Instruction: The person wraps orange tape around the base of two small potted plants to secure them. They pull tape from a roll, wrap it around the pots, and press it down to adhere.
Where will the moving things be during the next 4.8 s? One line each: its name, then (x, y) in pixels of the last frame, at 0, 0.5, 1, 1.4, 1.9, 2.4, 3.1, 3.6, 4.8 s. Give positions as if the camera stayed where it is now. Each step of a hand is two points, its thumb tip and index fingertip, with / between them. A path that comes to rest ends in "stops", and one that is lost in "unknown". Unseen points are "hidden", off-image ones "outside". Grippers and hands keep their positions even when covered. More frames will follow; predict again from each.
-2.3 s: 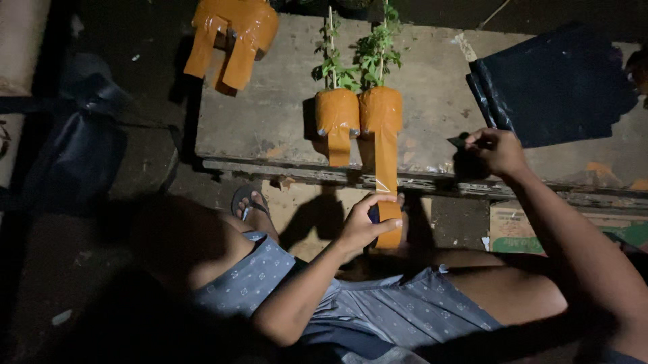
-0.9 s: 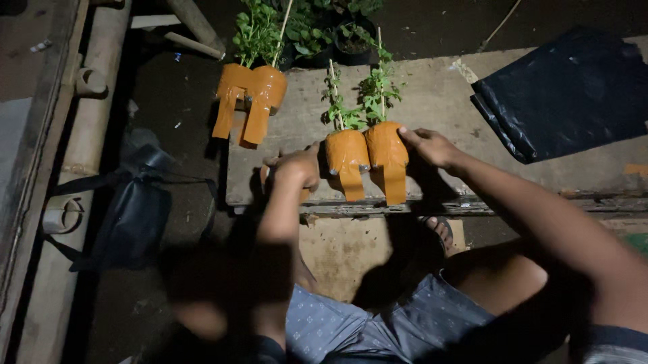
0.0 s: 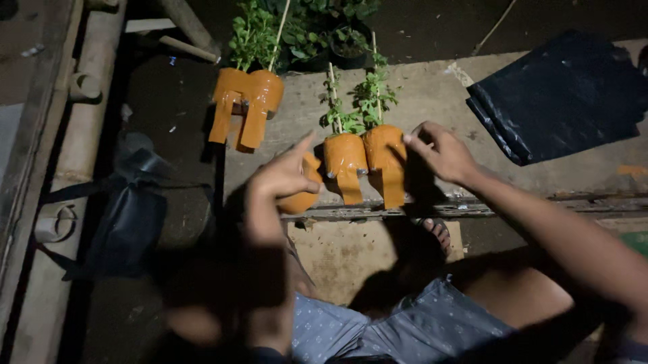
orange tape roll: (301, 190) (399, 213) (401, 226) (397, 226) (395, 225) (396, 222) (399, 222) (398, 223) (388, 241)
left hand: (320, 190)/(315, 124) (386, 167)/(376, 141) (387, 136)/(381, 113) (388, 137)/(383, 116) (387, 138)/(380, 120) (403, 115)/(396, 84) (408, 112)/(392, 82) (412, 118)/(397, 91) (395, 116)/(382, 86)
right hand: (401, 140)/(408, 138) (409, 245)/(402, 223) (404, 233)/(394, 225) (401, 234)/(392, 227) (399, 230)/(390, 224) (397, 227)/(389, 223) (405, 225)/(396, 224) (406, 225)/(413, 224) (391, 233)/(394, 223)

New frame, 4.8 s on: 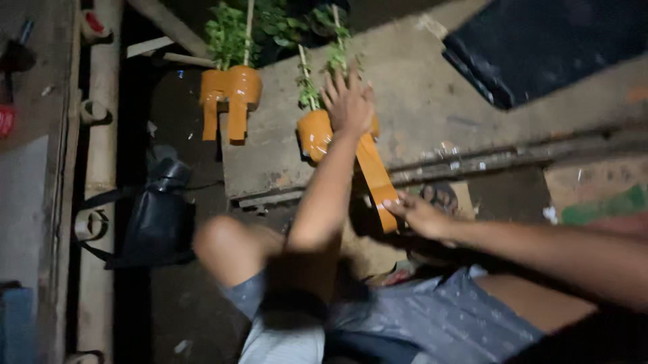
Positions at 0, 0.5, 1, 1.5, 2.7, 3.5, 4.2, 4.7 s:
orange tape roll: (383, 209) (383, 211) (394, 210) (390, 211) (389, 212) (396, 210) (402, 224) (400, 227)
left hand: (371, 84)/(352, 56) (371, 79)/(352, 54) (352, 81)/(344, 67) (363, 145)/(384, 150) (361, 155)/(362, 157) (381, 104)/(378, 90) (388, 217)/(362, 195) (405, 227)/(385, 193)
right hand: (382, 201)/(390, 191) (381, 214)/(377, 207) (401, 215)/(401, 201) (393, 212)/(393, 204) (396, 210)/(389, 207) (397, 201)/(397, 196) (420, 233)/(410, 202) (467, 139)/(461, 125)

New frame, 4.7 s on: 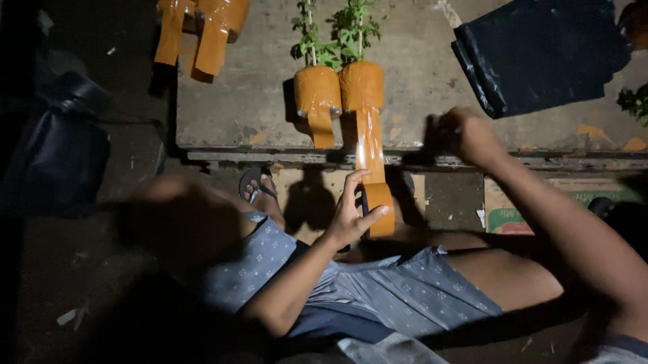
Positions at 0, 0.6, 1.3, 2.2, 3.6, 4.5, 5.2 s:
orange tape roll: (378, 210) (380, 208) (383, 211) (380, 205) (323, 151) (295, 180) (324, 179)
small metal cutter blade: hidden hidden (385, 170) hidden hidden hidden (448, 116)
left hand: (384, 210)/(368, 173) (388, 211)/(369, 179) (392, 213)/(366, 163) (390, 204)/(384, 177) (337, 148)/(314, 97) (288, 146)/(294, 130) (316, 78)/(302, 53)
right hand: (446, 137)/(444, 121) (459, 136)/(454, 117) (407, 180)/(393, 173) (414, 76)/(438, 56) outside/(402, 7) (299, 216)/(312, 191) (325, 176)/(321, 175)

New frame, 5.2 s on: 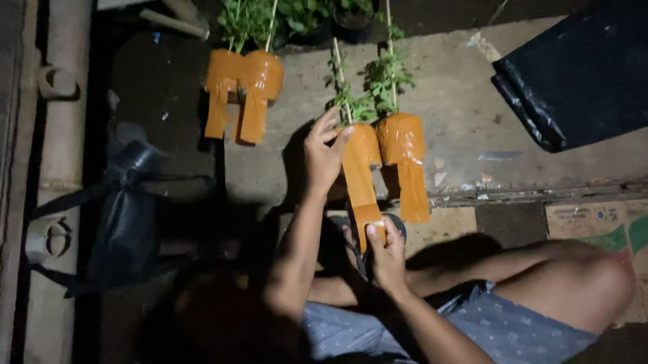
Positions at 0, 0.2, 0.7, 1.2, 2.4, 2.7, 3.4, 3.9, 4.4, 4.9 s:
orange tape roll: (369, 227) (370, 226) (369, 228) (371, 225) (361, 226) (369, 230) (384, 257) (382, 271) stops
left hand: (351, 129)/(336, 106) (356, 131)/(341, 106) (353, 132)/(342, 109) (359, 130)/(342, 103) (370, 117)/(354, 84) (373, 112)/(356, 80) (381, 98)/(358, 70) (377, 285)/(356, 242) (391, 269)/(380, 237) (391, 271)/(385, 232)
right hand: (370, 225)/(364, 223) (371, 224)/(365, 223) (369, 224)/(363, 222) (372, 222)/(365, 222) (363, 235)/(363, 231) (372, 234)/(370, 231) (385, 258)/(379, 257) (391, 278)/(383, 264) (503, 145)/(499, 131) (495, 168)/(475, 150)

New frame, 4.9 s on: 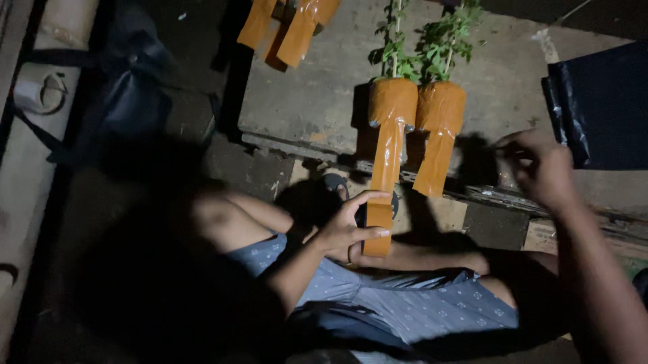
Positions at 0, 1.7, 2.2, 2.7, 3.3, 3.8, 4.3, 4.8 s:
orange tape roll: (378, 230) (386, 209) (388, 203) (385, 216) stops
small metal cutter blade: hidden hidden (548, 179) (438, 166) (409, 162) hidden hidden hidden
left hand: (386, 235)/(390, 198) (396, 197)/(396, 169) (406, 196)/(400, 166) (408, 196)/(399, 168) (401, 220)/(399, 188) (400, 217)/(398, 191) (398, 207)/(391, 178) (398, 213)/(398, 182)
right hand: (513, 169)/(501, 145) (480, 124)/(472, 119) (556, 175)/(607, 115) (460, 105)/(490, 96) (446, 168)/(426, 146) (427, 181)/(435, 178) (418, 169)/(425, 165) (452, 156)/(433, 154)

